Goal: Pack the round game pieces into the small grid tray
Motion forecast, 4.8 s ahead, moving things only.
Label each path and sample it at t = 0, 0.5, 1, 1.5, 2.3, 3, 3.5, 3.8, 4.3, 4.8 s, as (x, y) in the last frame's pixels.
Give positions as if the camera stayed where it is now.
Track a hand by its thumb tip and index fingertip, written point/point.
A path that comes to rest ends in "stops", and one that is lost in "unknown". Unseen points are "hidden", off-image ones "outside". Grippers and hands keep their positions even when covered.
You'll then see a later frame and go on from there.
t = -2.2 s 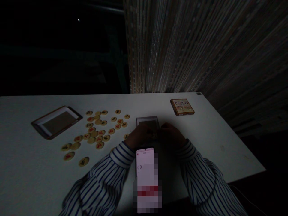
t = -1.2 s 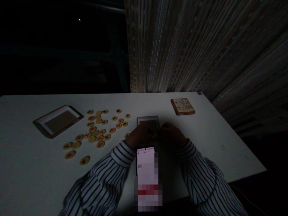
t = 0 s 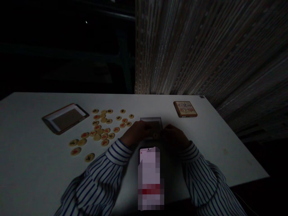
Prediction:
round wooden game piece: (129, 124) (129, 124) (129, 124) (127, 122) (139, 118) (143, 125) (146, 128) (146, 127) hidden hidden
left hand: (150, 130)/(152, 131) (135, 119)/(137, 119) (120, 112)/(123, 111) (115, 111)/(119, 109) (134, 117)/(137, 120) (142, 128)/(146, 127) (144, 129)/(148, 127) (144, 129)/(146, 127) (143, 129)/(146, 129) (141, 131)/(144, 129)
right hand: (162, 135)/(161, 135) (166, 130)/(163, 128) (144, 120)/(142, 118) (127, 126)/(130, 123) (138, 121)/(140, 120) (145, 127)/(146, 127) (148, 132)/(145, 128) (147, 133)/(144, 128) (148, 134)/(145, 131) (151, 135)/(149, 135)

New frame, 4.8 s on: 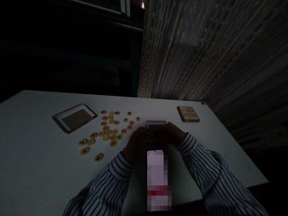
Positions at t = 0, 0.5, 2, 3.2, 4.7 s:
right hand: (158, 137)/(156, 137) (157, 138)/(157, 138) (156, 139)/(156, 139) (158, 136)/(158, 137) (172, 127)/(168, 124)

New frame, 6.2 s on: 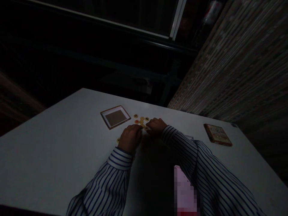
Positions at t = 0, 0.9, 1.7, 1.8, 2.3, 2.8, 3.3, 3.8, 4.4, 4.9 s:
round wooden game piece: (147, 127) (154, 130) (173, 139) (176, 139) (184, 139) (185, 139) hidden hidden hidden hidden
left hand: (140, 131)/(143, 129) (150, 132)/(149, 129) (169, 140)/(168, 137) (172, 141)/(171, 137) (181, 141)/(180, 137) (181, 140)/(180, 139) (180, 142)/(180, 142) (177, 147)/(177, 144) (177, 151)/(179, 149) (177, 151)/(179, 149)
right hand: (147, 131)/(147, 128) (153, 135)/(153, 128) (173, 141)/(170, 137) (175, 141)/(172, 137) (183, 142)/(180, 138) (183, 144)/(180, 140) (182, 147)/(179, 143) (184, 148)/(181, 147) (180, 151)/(179, 150) unknown

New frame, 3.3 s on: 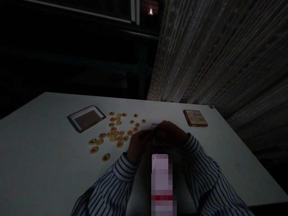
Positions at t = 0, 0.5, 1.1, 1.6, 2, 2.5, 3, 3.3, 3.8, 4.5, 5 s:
left hand: (152, 133)/(155, 132) (152, 138)/(154, 135) (153, 142)/(156, 139) (153, 142)/(156, 139) (153, 142)/(156, 140) (154, 142)/(156, 139) (153, 141)/(155, 137) (146, 138)/(147, 133) (115, 134)/(115, 132) (123, 143)/(123, 137) (120, 141)/(120, 136)
right hand: (156, 138)/(153, 134) (160, 138)/(158, 137) (157, 142)/(157, 140) unknown

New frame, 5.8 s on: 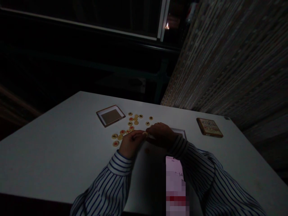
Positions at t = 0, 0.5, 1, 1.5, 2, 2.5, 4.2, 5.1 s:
round wooden game piece: (145, 133) (155, 134) (165, 130) (170, 131) (169, 131) hidden hidden hidden
left hand: (147, 135)/(145, 133) (154, 134)/(154, 133) (165, 132)/(165, 129) (169, 133)/(169, 132) (168, 132)/(168, 132) (168, 138)/(169, 135) (167, 142)/(168, 137) (167, 143)/(167, 138)
right hand: (145, 139)/(148, 134) (155, 140)/(155, 134) (167, 134)/(165, 131) (172, 135)/(169, 130) (170, 136)/(168, 131) (176, 137)/(171, 134) unknown

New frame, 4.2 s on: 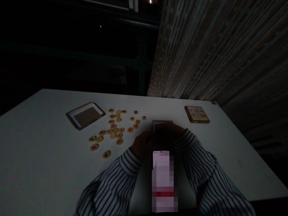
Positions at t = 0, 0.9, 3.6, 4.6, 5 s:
left hand: (153, 138)/(155, 131) (153, 138)/(153, 132) (153, 138)/(153, 132) (149, 134)/(149, 133) (149, 133)/(149, 133)

